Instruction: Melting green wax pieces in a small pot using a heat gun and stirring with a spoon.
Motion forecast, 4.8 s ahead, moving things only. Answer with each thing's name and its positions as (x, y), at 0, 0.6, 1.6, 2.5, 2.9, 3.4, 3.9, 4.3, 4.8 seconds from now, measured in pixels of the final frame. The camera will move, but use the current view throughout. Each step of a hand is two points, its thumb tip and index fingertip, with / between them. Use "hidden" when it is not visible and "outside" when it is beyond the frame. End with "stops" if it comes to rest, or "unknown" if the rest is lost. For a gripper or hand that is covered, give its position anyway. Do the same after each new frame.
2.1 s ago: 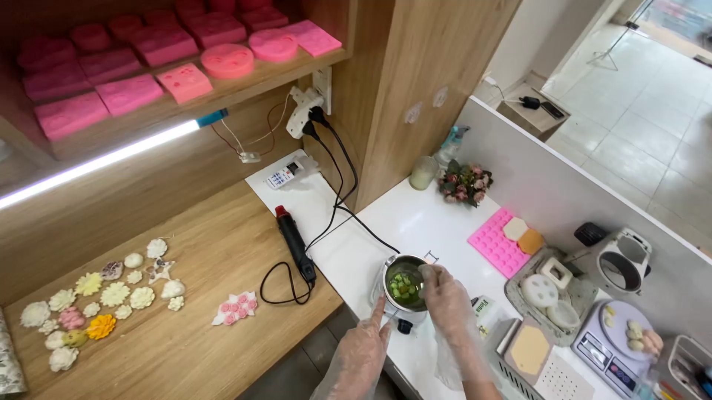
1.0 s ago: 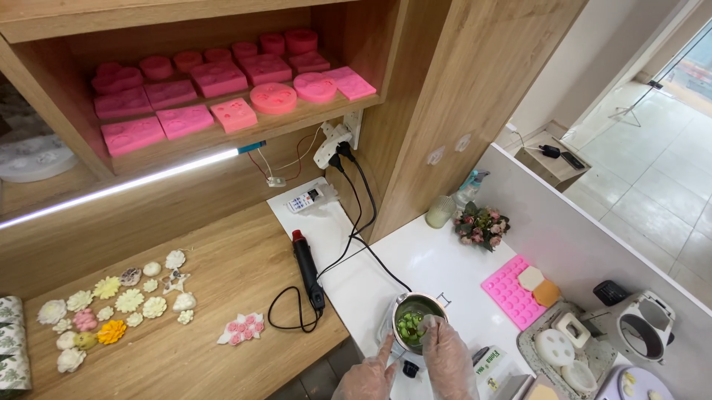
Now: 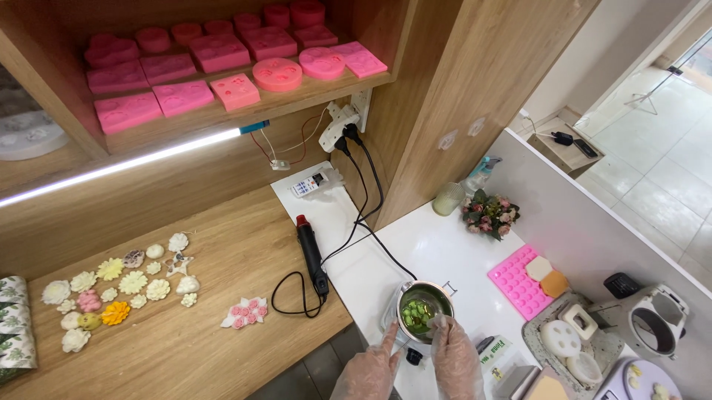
right hand: (439, 323)/(434, 322) (440, 324)/(436, 325) (461, 307)/(452, 312) (441, 303)/(438, 311) (438, 308)/(435, 310) (436, 308)/(434, 312) (433, 313)/(432, 318) (435, 307)/(434, 313) (434, 314)/(433, 317)

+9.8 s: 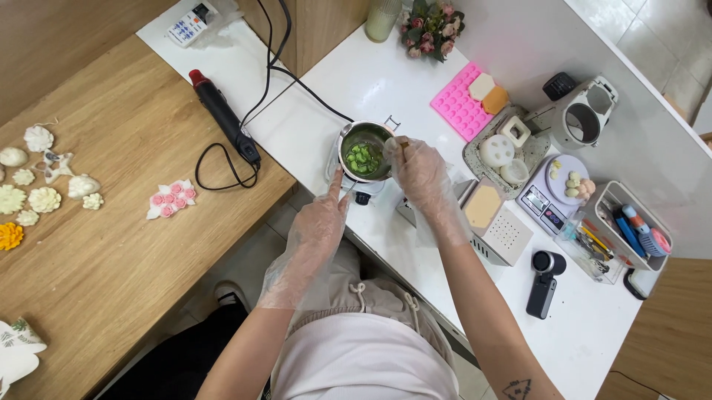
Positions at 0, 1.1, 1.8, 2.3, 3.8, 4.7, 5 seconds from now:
small metal spoon with brown handle: (392, 150) (389, 161) (387, 158) (410, 151) (391, 153) (377, 153) (372, 157)
right hand: (390, 141)/(388, 150) (395, 154)/(397, 154) (393, 145)/(392, 153) (407, 147)/(403, 153) (388, 146)/(384, 155) (371, 148)/(374, 151) (366, 151)/(367, 154)

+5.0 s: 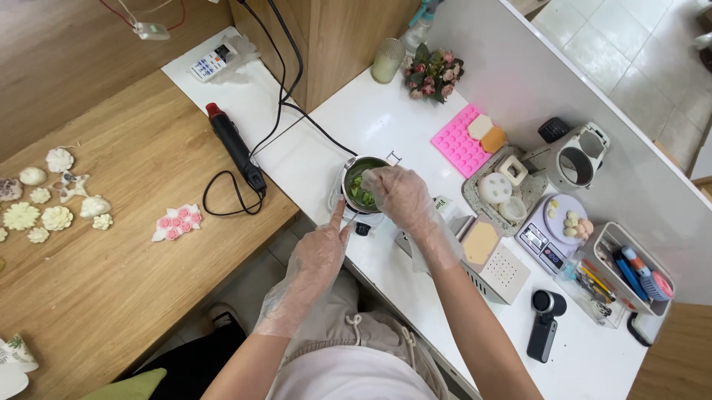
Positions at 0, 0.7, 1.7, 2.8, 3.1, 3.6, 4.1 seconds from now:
small metal spoon with brown handle: (373, 182) (395, 191) (402, 208) stops
left hand: (347, 229)/(337, 200) (348, 234)/(339, 200) (340, 230)/(332, 194) outside outside (227, 1)/outside (335, 186)/(309, 170)
right hand: (369, 176)/(370, 180) (401, 192)/(400, 193) (612, 118)/(617, 91) (451, 155)/(439, 138) (388, 143)/(366, 139) (357, 175)/(349, 190) (429, 186)/(447, 173)

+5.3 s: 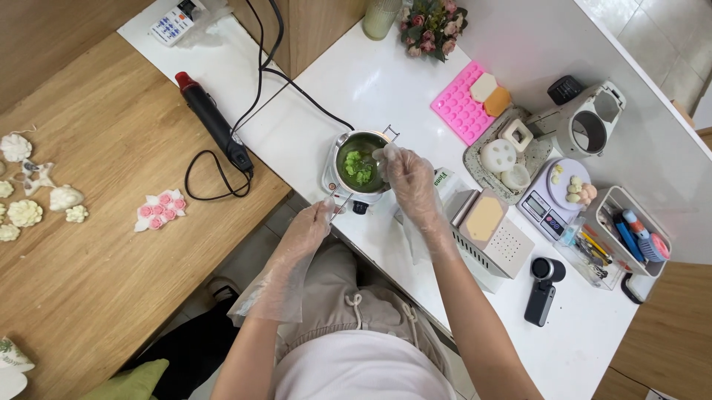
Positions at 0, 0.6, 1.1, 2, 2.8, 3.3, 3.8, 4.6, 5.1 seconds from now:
small metal spoon with brown handle: (378, 161) (381, 160) (382, 165) (380, 164) (385, 164) (377, 163) (393, 180) (396, 184) (396, 184)
left hand: (329, 201)/(340, 214) (329, 199)/(337, 215) (329, 199)/(337, 216) (327, 200)/(334, 214) (328, 201)/(336, 214) (328, 202)/(335, 217) (323, 201)/(327, 214) (299, 194)/(290, 195) (304, 181)/(296, 183)
right hand: (389, 149)/(378, 159) (382, 141)/(381, 159) (386, 155)/(383, 173) (384, 150)/(383, 169) (390, 145)/(384, 162) (381, 148)/(377, 166) (389, 178)/(386, 179) (430, 182)/(431, 183) (403, 189)/(423, 172)

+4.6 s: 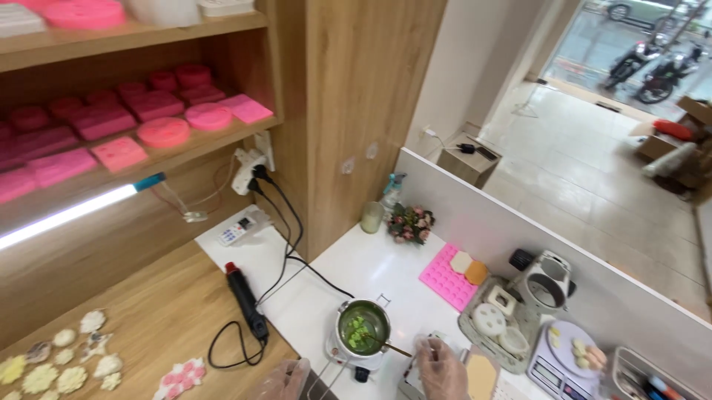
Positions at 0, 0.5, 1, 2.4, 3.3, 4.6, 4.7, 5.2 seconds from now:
left hand: (302, 363)/(294, 365) (300, 343)/(296, 348) (315, 355)/(310, 358) (313, 328)/(307, 334) (362, 260)/(368, 232) (235, 306)/(261, 261) (220, 323)/(266, 262) (203, 332)/(238, 283)
right hand: (419, 344)/(423, 346) (393, 351)/(411, 334) (389, 363)/(399, 341) (400, 361)/(406, 349) (474, 300)/(462, 283) (323, 396)/outside (329, 385)/(328, 399) (194, 381)/(242, 331)

